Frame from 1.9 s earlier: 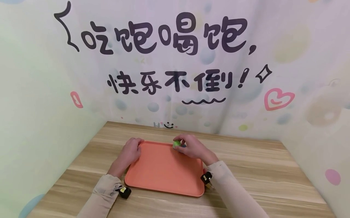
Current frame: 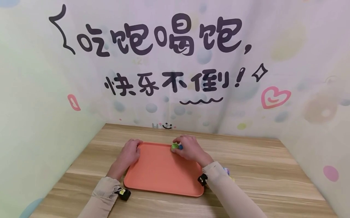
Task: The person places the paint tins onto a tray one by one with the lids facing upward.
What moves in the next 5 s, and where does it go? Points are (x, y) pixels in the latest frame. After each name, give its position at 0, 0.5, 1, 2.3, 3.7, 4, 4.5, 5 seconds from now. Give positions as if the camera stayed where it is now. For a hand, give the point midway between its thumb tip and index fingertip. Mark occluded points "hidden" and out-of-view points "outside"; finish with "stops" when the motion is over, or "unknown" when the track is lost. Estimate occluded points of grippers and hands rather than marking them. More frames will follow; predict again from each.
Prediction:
red paint tin: (207, 173) (207, 173) (207, 173) (207, 173) (207, 172) (207, 171) (207, 167) (206, 163)
right hand: (172, 146) (177, 143) (186, 142) (203, 155) (200, 171) (200, 171) (202, 167) (203, 163)

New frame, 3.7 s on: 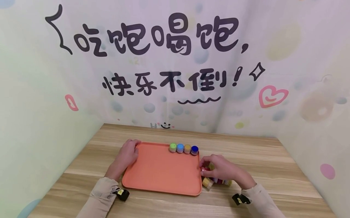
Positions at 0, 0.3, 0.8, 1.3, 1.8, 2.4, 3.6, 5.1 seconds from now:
red paint tin: (205, 171) (205, 171) (205, 166) (205, 163) (203, 160) (200, 159) (195, 154) (195, 157)
right hand: (198, 171) (198, 171) (200, 167) (201, 162) (199, 160) (197, 158) (192, 154) (195, 156)

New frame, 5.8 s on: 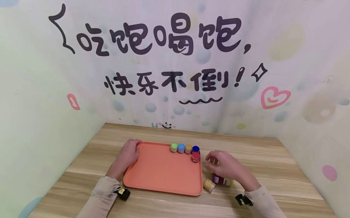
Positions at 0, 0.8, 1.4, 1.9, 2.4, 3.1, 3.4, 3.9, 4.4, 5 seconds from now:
pale yellow paint tin: hidden (215, 169) (211, 165) (207, 162) (203, 158) (197, 153) (193, 153) (189, 154) stops
right hand: (205, 164) (208, 169) (206, 163) (204, 161) (198, 158) (194, 153) (190, 153) (186, 155) stops

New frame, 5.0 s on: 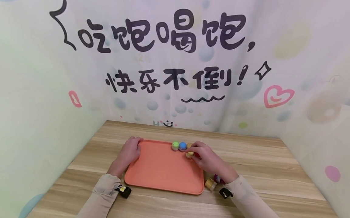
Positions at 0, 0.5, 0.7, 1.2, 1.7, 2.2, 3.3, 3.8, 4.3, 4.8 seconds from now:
light blue paint tin: hidden hidden hidden (223, 170) (223, 170) (224, 169) (221, 165) (218, 161) (212, 159) (204, 156)
right hand: (188, 155) (195, 154) (201, 154) (213, 159) (219, 167) (218, 169) (217, 164) (214, 160) (208, 158) (202, 155)

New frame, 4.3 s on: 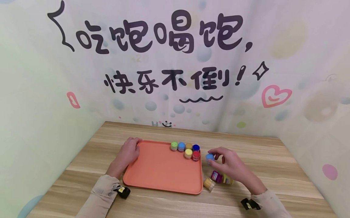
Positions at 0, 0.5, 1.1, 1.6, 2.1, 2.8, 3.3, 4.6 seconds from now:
light blue paint tin: (210, 159) (203, 156) (193, 154) (186, 152) (181, 152) stops
right hand: (207, 158) (200, 155) (191, 153) (184, 152) (178, 151) (178, 152) (181, 151) (203, 180)

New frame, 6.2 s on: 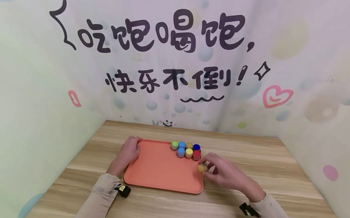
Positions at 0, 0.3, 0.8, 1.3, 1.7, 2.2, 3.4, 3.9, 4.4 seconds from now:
tan paint tin: (203, 168) (196, 166) (187, 157) (181, 153) (178, 150) (175, 150) (173, 152) stops
right hand: (200, 170) (195, 168) (186, 159) (181, 152) (177, 150) (173, 151) (173, 153) (178, 153) (189, 151)

